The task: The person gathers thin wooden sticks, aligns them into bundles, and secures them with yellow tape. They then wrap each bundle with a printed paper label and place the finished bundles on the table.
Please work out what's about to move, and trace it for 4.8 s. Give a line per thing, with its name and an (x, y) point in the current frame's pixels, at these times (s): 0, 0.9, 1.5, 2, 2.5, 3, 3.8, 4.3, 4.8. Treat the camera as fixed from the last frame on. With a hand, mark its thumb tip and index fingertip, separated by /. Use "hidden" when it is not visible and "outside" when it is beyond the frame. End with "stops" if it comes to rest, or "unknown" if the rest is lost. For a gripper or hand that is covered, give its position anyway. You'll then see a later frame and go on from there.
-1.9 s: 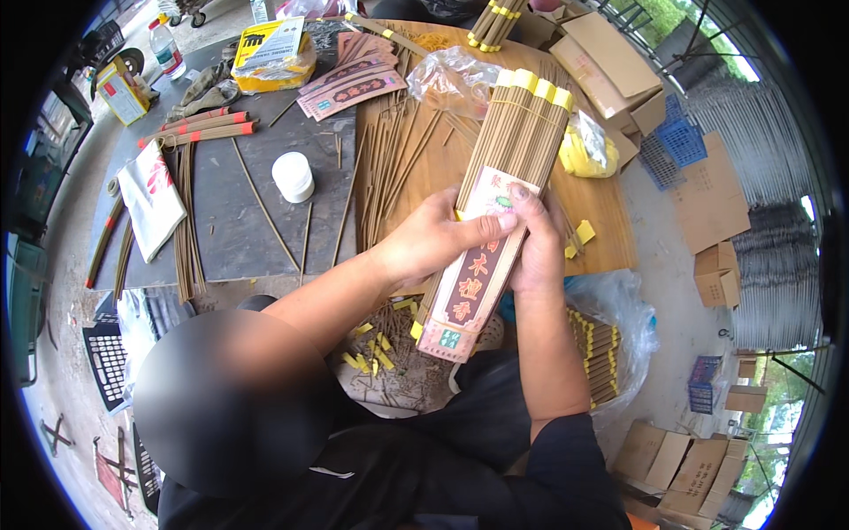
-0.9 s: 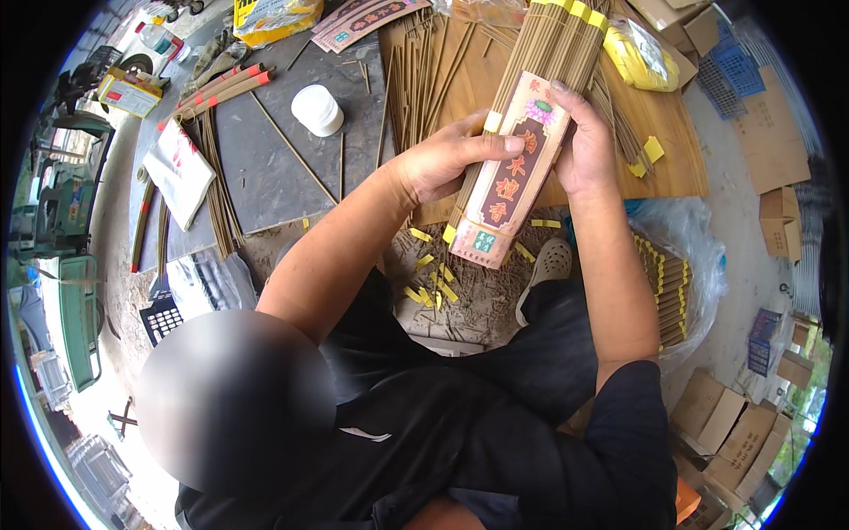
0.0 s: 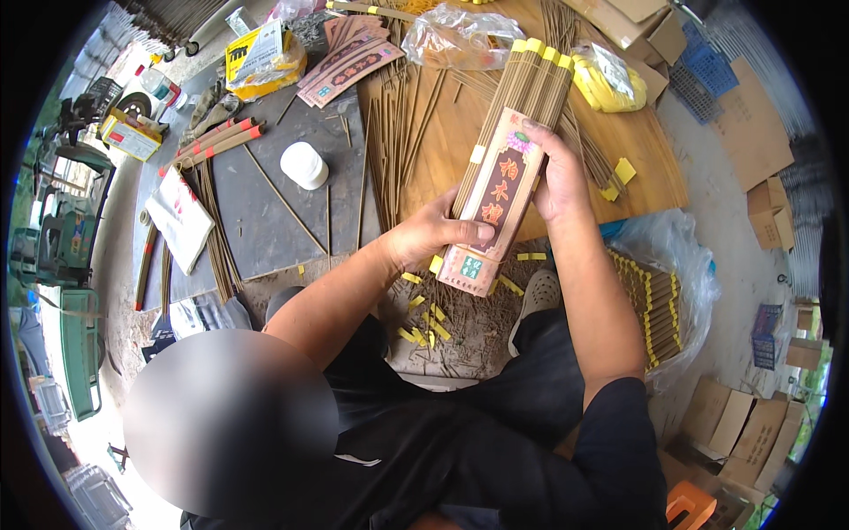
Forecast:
incense stick pack with printed label: (505, 164) (500, 171) (507, 177) (507, 181) (494, 184) (480, 172) (482, 180) (484, 174) (517, 167)
left hand: (490, 233)/(493, 198) (505, 223)/(503, 202) (504, 240)/(503, 208) (501, 240)/(500, 204) (501, 216)/(496, 197) (498, 206)/(484, 182) (503, 202)/(486, 183) (496, 186)/(492, 178) (508, 207)/(499, 199)
right hand: (527, 125)/(519, 112) (567, 106)/(535, 93) (562, 112)/(532, 95) (551, 106)/(529, 94) (521, 136)/(503, 126) (521, 130)/(528, 117) (513, 172)/(505, 158) (530, 153)/(532, 145) (470, 172)/(479, 155)

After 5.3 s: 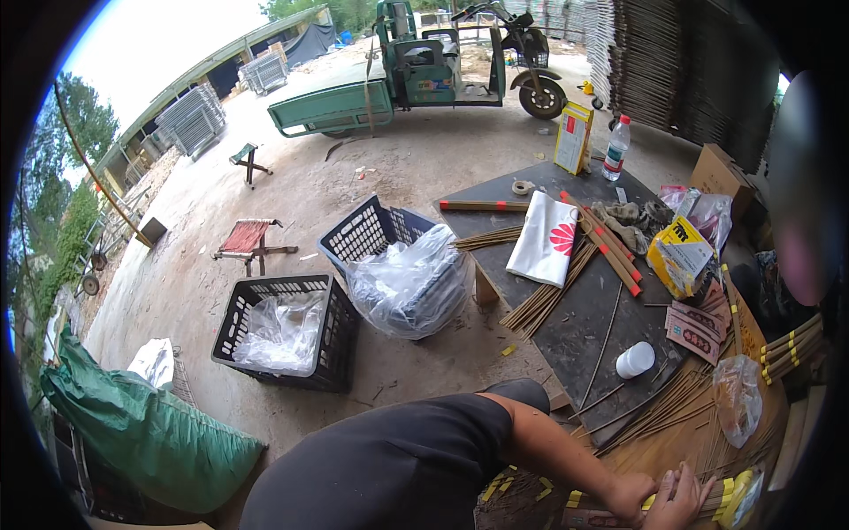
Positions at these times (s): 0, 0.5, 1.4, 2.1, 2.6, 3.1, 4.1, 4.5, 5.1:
incense stick pack with printed label: (657, 506) (692, 468) (678, 468) (659, 467) (658, 469) (660, 473) (657, 465) stops
left hand: (637, 524)/(655, 499) (679, 485)/(678, 478) (685, 436)/(680, 465) (676, 457)/(666, 464) (670, 465)/(662, 453) (669, 464)/(664, 460) (645, 468)/(657, 441) stops
right hand: (675, 475)/(688, 467) (717, 492)/(718, 470) (700, 478)/(692, 463) (674, 474)/(663, 465) (684, 496)/(678, 486) (668, 486)/(663, 479) (654, 477)/(662, 476) stops

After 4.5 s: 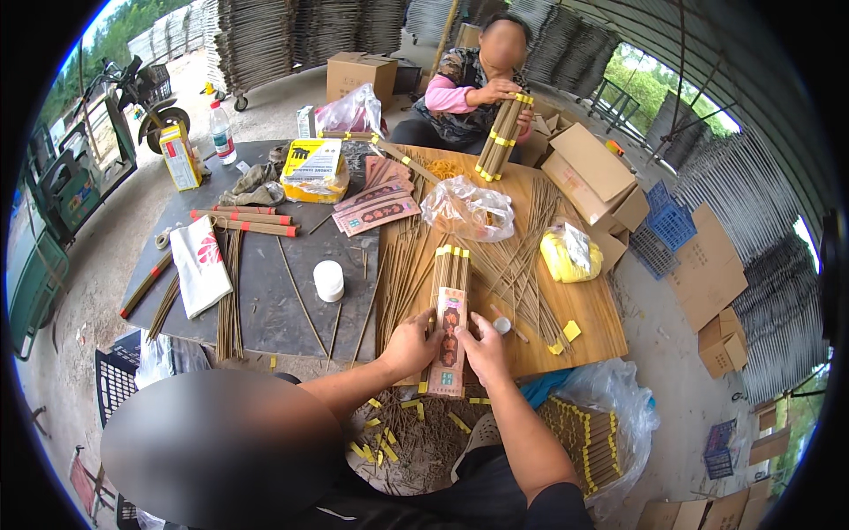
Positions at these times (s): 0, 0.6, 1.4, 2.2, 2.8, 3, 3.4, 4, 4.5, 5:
incense stick pack with printed label: (447, 319) (444, 319) (439, 311) (432, 294) (274, 300) (274, 300) (262, 298) stops
left hand: (444, 333)/(430, 310) (441, 331)/(423, 309) (437, 322)/(415, 295) (437, 318)/(406, 286) (280, 309)/(261, 296) (278, 313)/(262, 297) (240, 301)/(223, 277) (321, 342)/(331, 325) (409, 429)/(431, 421) (437, 439)/(463, 430)
right hand: (459, 330)/(474, 315) (455, 328)/(468, 316) (455, 319)/(461, 312) (457, 306)/(448, 300) (283, 305)/(283, 304) (285, 302)/(285, 303) (311, 327)/(322, 308) (544, 440)/(547, 432) (589, 482)/(594, 481) (597, 472)/(604, 476)

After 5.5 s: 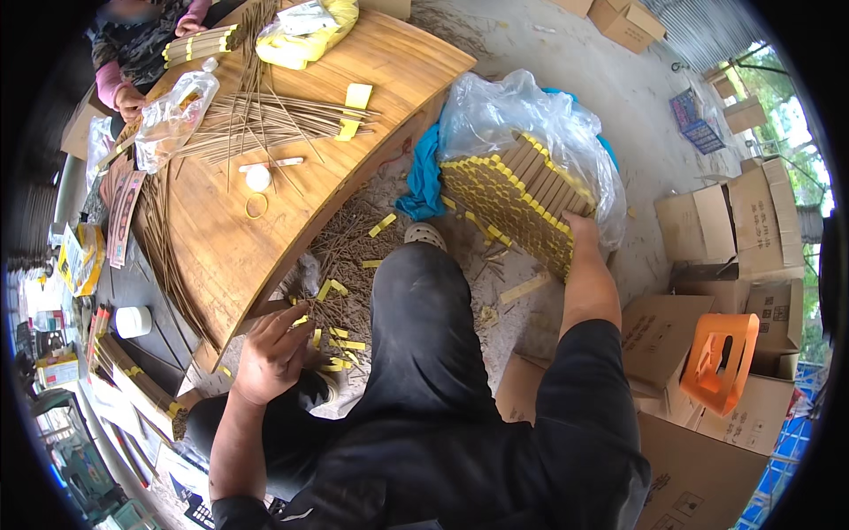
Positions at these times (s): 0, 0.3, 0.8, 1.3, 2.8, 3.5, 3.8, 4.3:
bunch of yellow-taped incense bundles: hidden hidden hidden hidden (596, 209) (505, 185) (246, 231) (235, 253)
left hand: (302, 339)/(313, 323) (306, 339)/(317, 322) (309, 334)/(317, 319) (309, 333)/(317, 315) (299, 331)/(306, 312) (300, 319)/(301, 301) (260, 281)/(293, 261) (261, 283)/(286, 279)
right hand: (568, 215)/(583, 226) (570, 211)/(581, 217) (574, 207)/(583, 212) (580, 200)/(591, 218) (585, 199)/(588, 202) (492, 277)/(493, 228) (292, 297)/(287, 265) (261, 297)/(262, 267)

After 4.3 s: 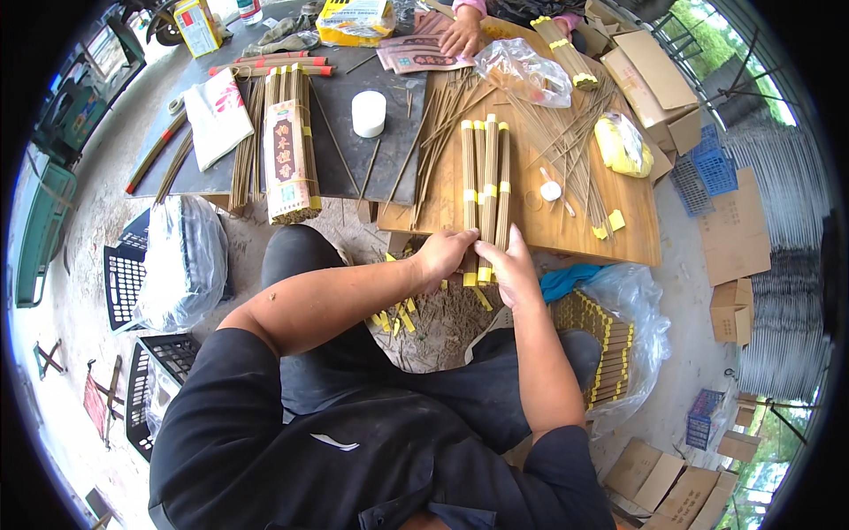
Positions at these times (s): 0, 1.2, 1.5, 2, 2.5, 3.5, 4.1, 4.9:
bunch of yellow-taped incense bundles: (486, 196) (479, 194) (474, 194) (469, 187) (471, 189) (465, 187) stops
left hand: (475, 231)/(482, 248) (470, 249)/(470, 244) (466, 249)/(463, 246) (444, 235)/(445, 246) (435, 240)/(431, 245) (438, 243)/(430, 243) (440, 244)/(433, 246) (429, 248)/(426, 248)
right hand: (478, 242)/(487, 225) (490, 247)/(509, 228) (486, 246)/(504, 226) (595, 285)/(594, 278) (598, 367)/(596, 382) (607, 357)/(605, 364) (613, 348)/(607, 353) (604, 349)/(604, 359)

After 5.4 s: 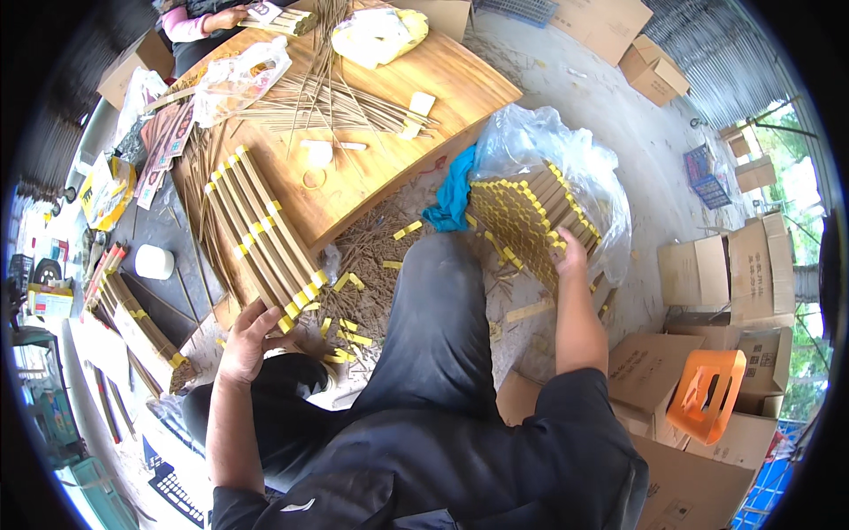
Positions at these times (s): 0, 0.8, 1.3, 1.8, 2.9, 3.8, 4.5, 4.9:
bunch of yellow-taped incense bundles: (260, 232) (270, 220) (285, 210) stops
bunch of yellow-taped incense bundles: (570, 233) (284, 184) (269, 216) (295, 196) (274, 220) stops
left hand: (274, 308)/(284, 300) (262, 285)/(277, 295) (272, 263)/(276, 267) (261, 276)/(263, 277) (277, 272)/(255, 267) (259, 283)/(245, 264) (267, 283)/(247, 263) (272, 290)/(248, 268)
right hand: (558, 229)/(563, 229) (301, 281)/(298, 229) (282, 277)/(274, 248) (309, 259)/(303, 235) (287, 246)/(297, 213) (532, 188)/(538, 194) (564, 196)/(563, 209) (505, 269)/(503, 265)

